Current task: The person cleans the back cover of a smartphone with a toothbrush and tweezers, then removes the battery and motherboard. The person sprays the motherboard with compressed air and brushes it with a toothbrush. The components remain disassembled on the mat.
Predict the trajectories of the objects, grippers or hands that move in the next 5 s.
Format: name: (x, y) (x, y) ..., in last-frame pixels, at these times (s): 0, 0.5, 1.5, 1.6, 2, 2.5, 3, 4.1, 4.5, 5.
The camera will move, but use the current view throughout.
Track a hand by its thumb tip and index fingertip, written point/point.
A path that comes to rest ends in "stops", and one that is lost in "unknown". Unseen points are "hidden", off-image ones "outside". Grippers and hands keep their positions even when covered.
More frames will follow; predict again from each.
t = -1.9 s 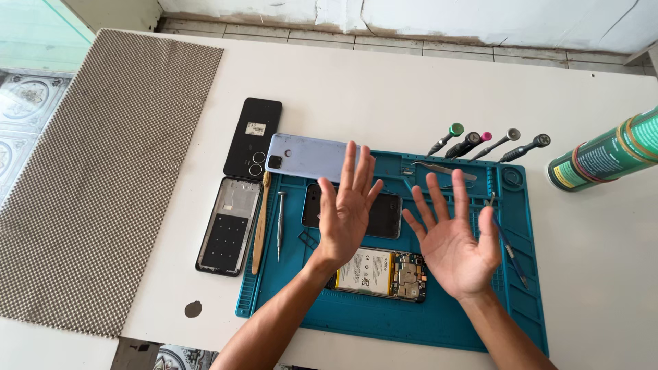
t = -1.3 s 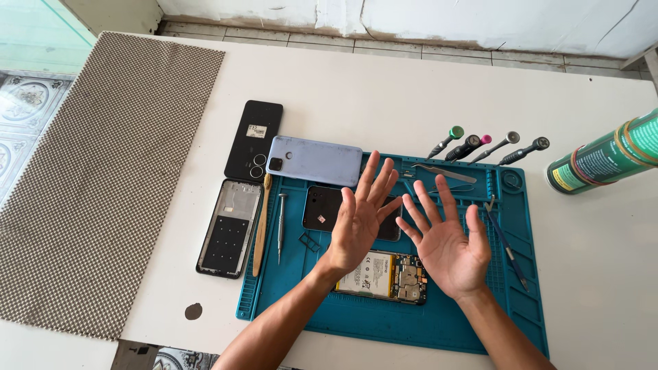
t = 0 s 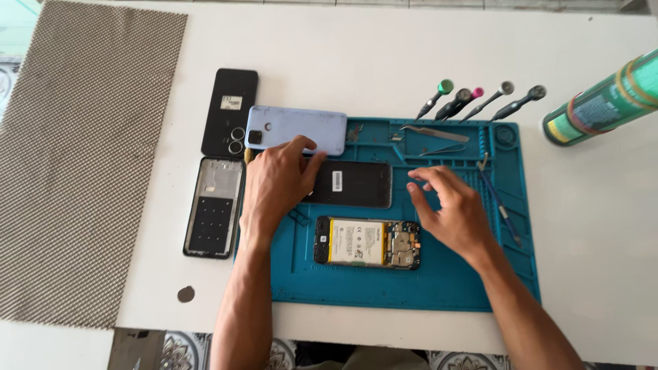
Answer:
black phone back cover with barcode sticker: (343, 183) (343, 183) (343, 183) (343, 183) (343, 183) (343, 183) (343, 183) (343, 183) (357, 183) (413, 157)
slim silver screwdriver: (268, 199) (268, 199) (268, 199) (268, 199) (268, 199) (268, 199) (268, 199) (268, 199) (286, 167) (320, 211)
small black SIM tray: (298, 217) (298, 217) (385, 192) (393, 189) (426, 179) stops
left hand: (322, 153)/(310, 149) (287, 202)/(277, 195) (385, 199)/(376, 192) (383, 197)/(377, 188) (291, 223)/(290, 213) (304, 226)/(292, 214) (376, 193)/(376, 192) (278, 206)/(265, 196) (282, 176)/(280, 173) (259, 184)/(238, 177)
right hand: (411, 188)/(414, 177) (406, 196)/(408, 185) (393, 210)/(391, 195) (405, 201)/(402, 189) (430, 179)/(434, 170) (431, 179)/(435, 173) (402, 203)/(405, 188) (404, 191)/(415, 194) (408, 185)/(414, 185) (469, 154)/(459, 142)

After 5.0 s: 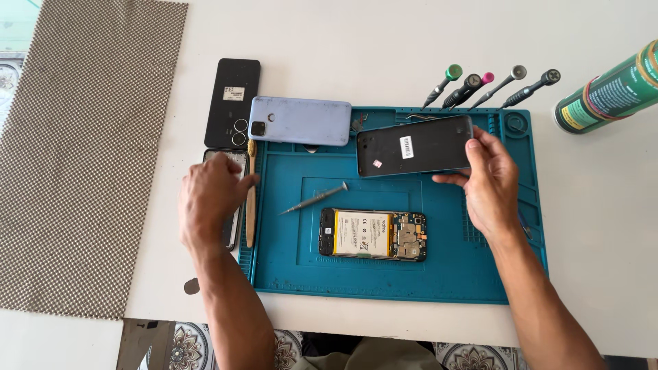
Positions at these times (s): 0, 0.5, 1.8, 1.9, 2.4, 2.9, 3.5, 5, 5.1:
black phone back cover with barcode sticker: (414, 147) (416, 148) (431, 199) (428, 204) (431, 216) (436, 224) (444, 250) (441, 220) (431, 214)
bamboo toothbrush: (251, 194) (242, 194) (368, 157) (368, 161) (394, 150) (387, 154) (382, 159) (360, 153) (370, 147)
left hand: (259, 179)/(238, 173) (249, 191)/(242, 185) (372, 159)/(374, 155) (368, 154)/(371, 153) (394, 151)/(393, 148) (388, 158)/(386, 153) (385, 164)/(383, 158) (368, 156)/(363, 152) (377, 150)/(369, 145)
right hand: (473, 142)/(462, 130) (467, 143)/(453, 140) (443, 169)/(434, 161) (437, 175)/(429, 170) (433, 188)/(422, 179) (431, 193)/(423, 192) (425, 216)/(421, 225) (440, 189)/(430, 185) (434, 189)/(427, 178)

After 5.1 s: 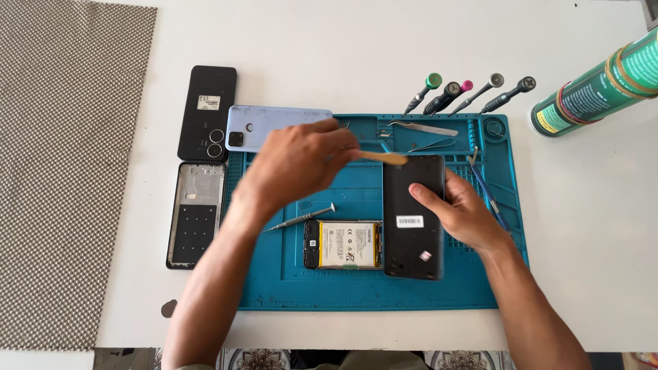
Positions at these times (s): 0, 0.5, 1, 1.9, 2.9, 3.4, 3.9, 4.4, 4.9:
black phone back cover with barcode sticker: (413, 217) (417, 155) (419, 148) (411, 155) (413, 150) (412, 150) (413, 155) (410, 161) (416, 165)
bamboo toothbrush: (352, 154) (406, 181) (338, 183) (316, 148) (312, 150) (311, 150) (320, 150) (348, 112) (366, 121)
left hand: (358, 156)/(350, 151) (397, 187)/(396, 179) (346, 181)/(335, 184) (318, 149)/(310, 153) (311, 152)/(301, 156) (309, 148)/(299, 156) (322, 148)/(307, 159) (360, 156)/(324, 142) (400, 172)/(366, 144)
right hand: (415, 192)/(408, 181) (504, 143)/(440, 137) (497, 143)/(439, 134) (445, 166)/(450, 139) (446, 167)/(455, 143) (446, 167)/(456, 143) (439, 176)/(450, 149) (426, 188)/(427, 149) (423, 176)/(422, 169)

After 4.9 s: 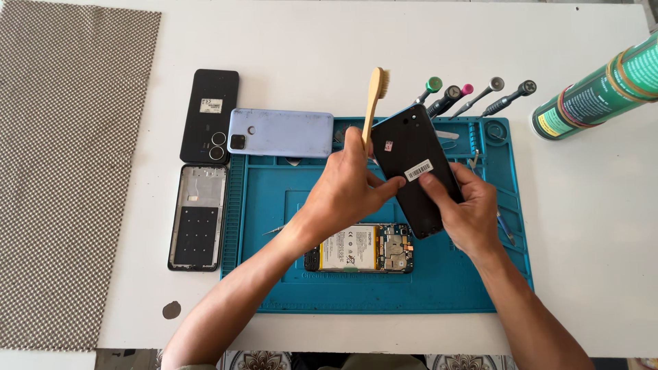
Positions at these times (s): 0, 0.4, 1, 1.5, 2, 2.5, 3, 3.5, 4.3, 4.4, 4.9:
black phone back cover with barcode sticker: (417, 170) (418, 171) (353, 131) (355, 131) (358, 143) (375, 164) stops
bamboo toothbrush: (368, 125) (371, 122) (302, 89) (301, 99) (313, 123) (347, 147) stops
curved silver tweezers: (442, 135) (442, 135) (442, 135) (423, 149) (435, 152) (403, 171) (399, 168) stops
left hand: (402, 177)/(367, 148) (393, 172)/(367, 152) (335, 132)/(310, 115) (335, 128)/(312, 117) (349, 157)/(350, 135) (366, 177)/(369, 159) stops
right hand: (425, 181)/(424, 174) (416, 191)/(424, 175) (440, 155)/(438, 130) (435, 145)/(434, 142) (436, 161)/(431, 151) (409, 170)/(416, 158) (408, 165)/(415, 160) (397, 170)/(407, 165) (400, 169)/(411, 164) (403, 166)/(415, 163) (396, 170)/(408, 168)

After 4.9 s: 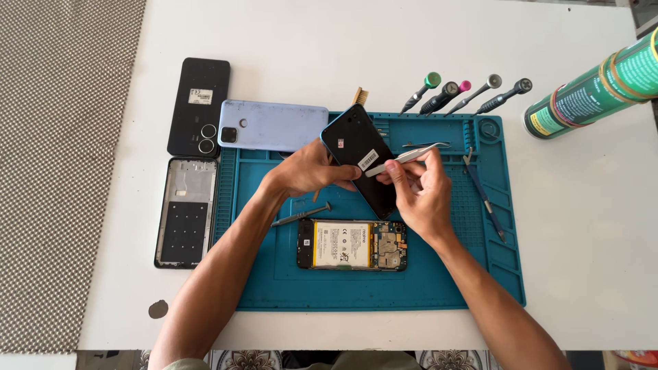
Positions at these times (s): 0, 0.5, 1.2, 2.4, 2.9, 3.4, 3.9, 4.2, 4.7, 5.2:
curved silver tweezers: (407, 157) (413, 154) (405, 157) (406, 159) (438, 155) (412, 176) (405, 183) (402, 185) (401, 189) (406, 185)
right hand: (390, 164)/(402, 162) (398, 158)/(410, 158) (389, 165)/(403, 162) (391, 166)/(402, 164) (416, 158)/(420, 149) (403, 182)/(410, 172) (397, 186)/(400, 183) (393, 188)/(395, 186) (392, 190)/(393, 186) (396, 186)/(398, 184)

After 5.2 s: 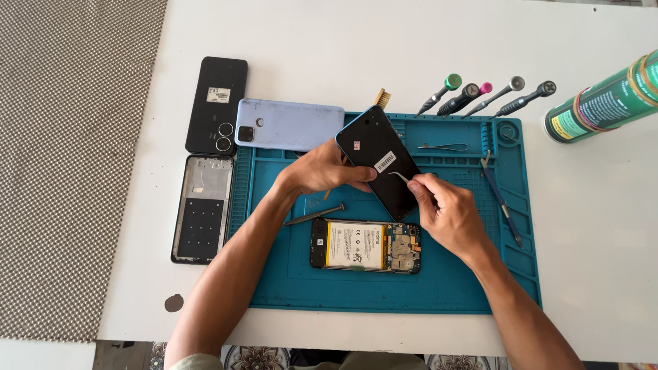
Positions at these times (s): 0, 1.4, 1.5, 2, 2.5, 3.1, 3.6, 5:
black phone back cover with barcode sticker: (382, 162) (381, 162) (382, 162) (381, 162) (383, 162) (394, 155) (403, 146) (366, 170)
bamboo toothbrush: (355, 144) (353, 145) (355, 145) (354, 145) (354, 144) (349, 135) (354, 135) (362, 120)
curved silver tweezers: (419, 187) (413, 193) (416, 189) (414, 192) (462, 155) (483, 151) stops
left hand: (373, 174)/(372, 160) (373, 174)/(373, 158) (372, 175)/(371, 159) (372, 175)/(371, 157) (372, 174)/(372, 159) (386, 164)/(381, 143) (394, 160)/(372, 136) (363, 153)/(351, 137)
right hand: (409, 188)/(411, 186) (403, 194)/(405, 194) (408, 189)/(410, 189) (405, 193)/(406, 194) (460, 157)/(464, 153) (415, 188)/(419, 168) (418, 182)/(426, 165) (427, 186)/(437, 155)

